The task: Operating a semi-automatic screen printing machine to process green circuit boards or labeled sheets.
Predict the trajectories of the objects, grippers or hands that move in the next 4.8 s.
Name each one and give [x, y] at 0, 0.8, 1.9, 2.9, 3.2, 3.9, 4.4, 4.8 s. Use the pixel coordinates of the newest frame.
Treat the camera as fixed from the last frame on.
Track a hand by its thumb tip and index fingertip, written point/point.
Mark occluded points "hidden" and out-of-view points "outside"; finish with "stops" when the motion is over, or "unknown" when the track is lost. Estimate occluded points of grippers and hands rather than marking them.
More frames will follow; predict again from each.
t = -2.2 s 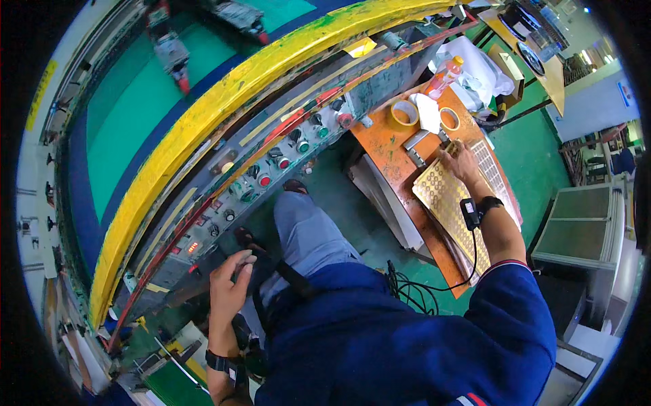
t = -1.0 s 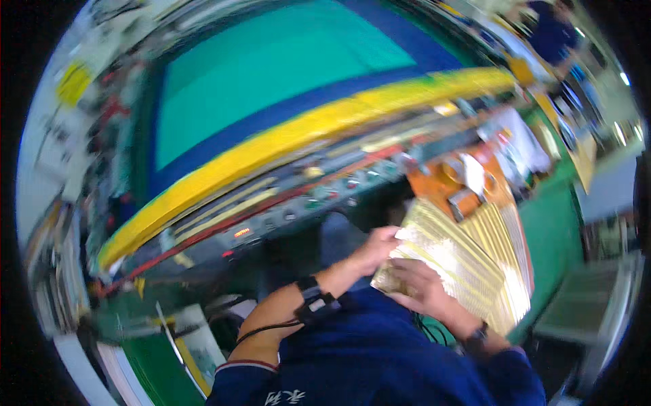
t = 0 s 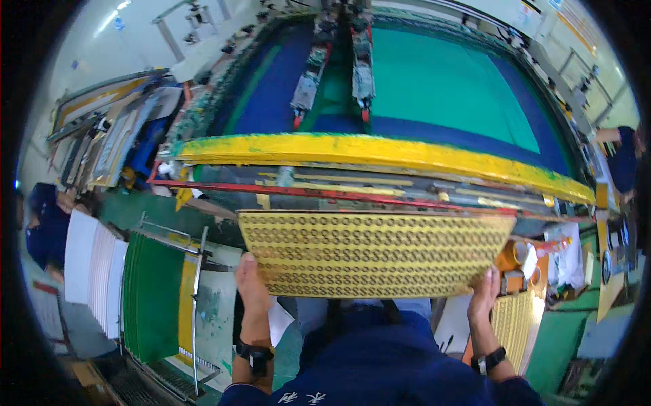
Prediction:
gold patterned circuit board (coated green in the press): [374, 254] [367, 256] [364, 256] [361, 253] [436, 197] [573, 175] [567, 182] [558, 166]
green coated circuit board: hidden hidden hidden hidden [421, 94] [421, 94] [422, 92] [353, 100]
left hand: [248, 257]/[258, 252] [246, 252]/[256, 248] [243, 250]/[252, 244] [228, 251]/[235, 246] [263, 192]/[271, 185] [301, 85]/[301, 89] [307, 76]/[303, 79] [194, 144]/[200, 138]
right hand: [491, 272]/[484, 263] [473, 276]/[473, 265] [469, 280]/[466, 268] [466, 272]/[463, 266] [543, 246]/[540, 238] [605, 252]/[606, 248] [604, 257]/[604, 252] [604, 253]/[600, 246]

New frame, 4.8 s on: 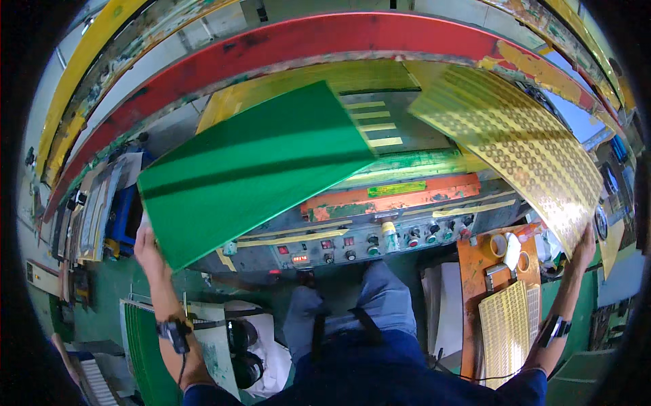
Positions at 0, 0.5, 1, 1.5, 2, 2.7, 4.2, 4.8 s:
gold patterned circuit board (coated green in the press): [521, 147] [353, 105] [358, 119] [347, 127] [351, 127] [357, 129] [277, 167] [277, 167]
green coated circuit board: [254, 171] [144, 248] [150, 242] [145, 251] [146, 251] [146, 249] [147, 381] [129, 374]
left hand: [150, 227]/[154, 220] [104, 333]/[105, 327] [107, 328]/[108, 323] [105, 340]/[105, 334] [107, 339]/[108, 333] [111, 340]/[111, 333] unknown
right hand: [591, 225]/[586, 217] [469, 104]/[462, 99] [463, 110]/[460, 109] [446, 108]/[444, 106] [453, 109]/[455, 116] [458, 114]/[457, 111] [192, 236]/[203, 275] [131, 296]/[128, 292]

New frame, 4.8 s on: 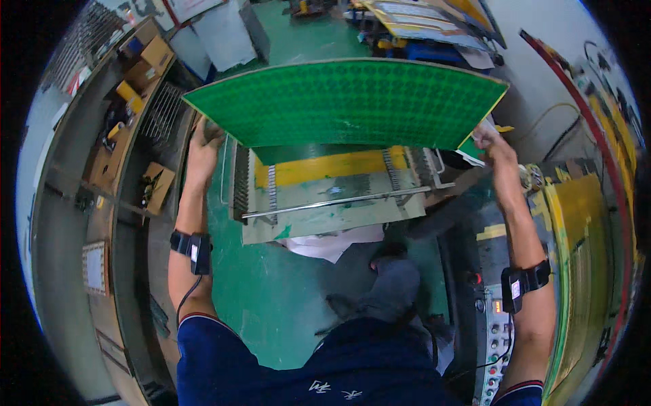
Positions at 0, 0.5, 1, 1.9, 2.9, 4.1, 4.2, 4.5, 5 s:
green coated circuit board: [346, 106] [318, 101] [322, 103] [412, 192] stops
left hand: [219, 138]/[210, 113] [226, 137]/[216, 116] [222, 149]/[214, 129] [286, 143]/[288, 129] [580, 196]/[577, 200] [575, 206]/[571, 211] [576, 202]/[571, 206] [577, 197]/[572, 200] [580, 209]/[575, 213]
right hand: [489, 146]/[479, 132] [440, 118]/[439, 92] [417, 115]/[409, 83] [455, 170]/[450, 155] [562, 372]/[556, 376] [554, 377]/[548, 383] stops

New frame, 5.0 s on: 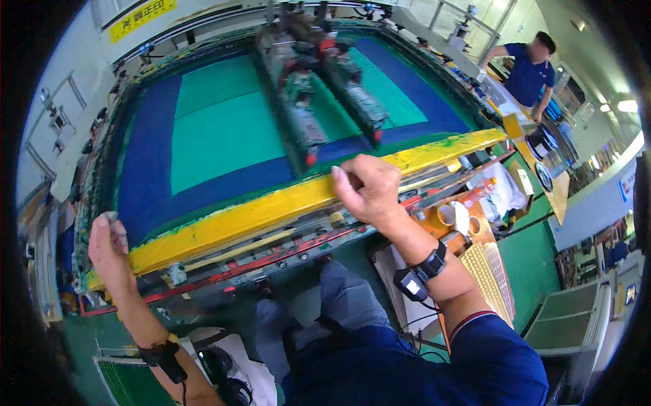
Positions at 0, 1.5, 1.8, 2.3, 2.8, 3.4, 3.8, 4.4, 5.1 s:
gold patterned circuit board (coated green in the press): hidden hidden hidden [264, 134] [264, 134] [264, 134] [264, 134] [264, 134] [274, 148]
left hand: [101, 217]/[112, 215] [279, 360]/[279, 359] [281, 382]/[287, 378] [293, 332]/[269, 323] [283, 345]/[265, 339] [278, 325]/[275, 321] [274, 330]/[270, 329] [148, 189]/[148, 181] [144, 169]/[148, 161]
right hand: [339, 170]/[348, 177] [339, 185]/[348, 188] [362, 133]/[361, 132] [376, 274]/[373, 265] [343, 295]/[338, 287] [350, 304]/[343, 296] [346, 302]/[340, 292] [389, 209]/[386, 202] [408, 118]/[405, 120]

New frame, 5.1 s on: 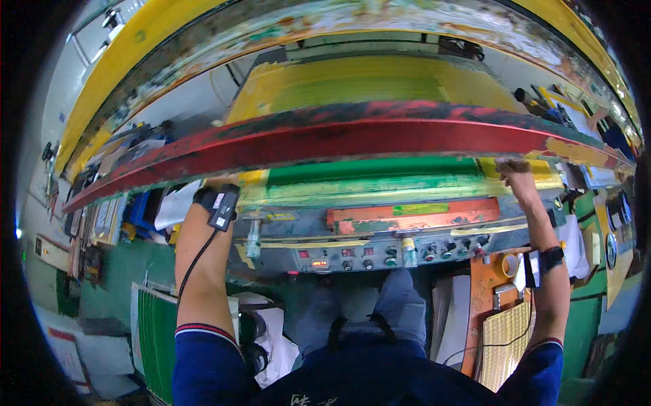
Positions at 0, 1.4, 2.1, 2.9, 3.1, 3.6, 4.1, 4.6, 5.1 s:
gold patterned circuit board (coated green in the press): [374, 165] [344, 212] [372, 165] [365, 108] [367, 106] [373, 104] [391, 114] [367, 115] [380, 133]
left hand: [247, 149]/[253, 143] [176, 226]/[189, 210] [262, 162]/[261, 152] [256, 184]/[253, 172] [260, 184]/[256, 171] [265, 182]/[260, 167] [296, 170]/[292, 154] [276, 188]/[275, 174] [287, 182]/[286, 168]
right hand: [502, 165]/[499, 166] [537, 191]/[499, 175] [486, 132]/[488, 125] [489, 146]/[492, 138] [494, 149]/[496, 140] [494, 155]/[497, 146] [510, 168]/[512, 159] [495, 159]/[498, 149] [510, 176]/[512, 163]

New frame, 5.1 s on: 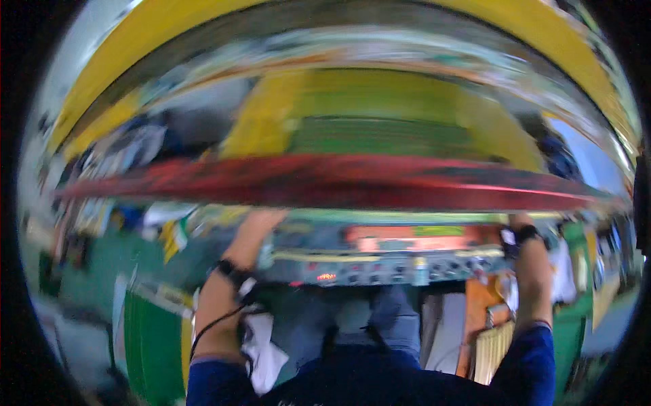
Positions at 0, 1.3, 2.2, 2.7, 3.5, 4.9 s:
gold patterned circuit board: [492, 350] [498, 367] [488, 369] [475, 369] [440, 329] [387, 325]
left hand: [284, 195]/[285, 181] [354, 325]/[359, 320] [380, 327]/[384, 324] [441, 334]/[446, 333] [341, 317]/[342, 299] [253, 315]/[256, 306]
right hand: [499, 196]/[499, 183] [463, 337]/[471, 330] [446, 350]/[455, 339] [425, 366]/[435, 354] [502, 352]/[490, 347] [471, 329]/[462, 323]

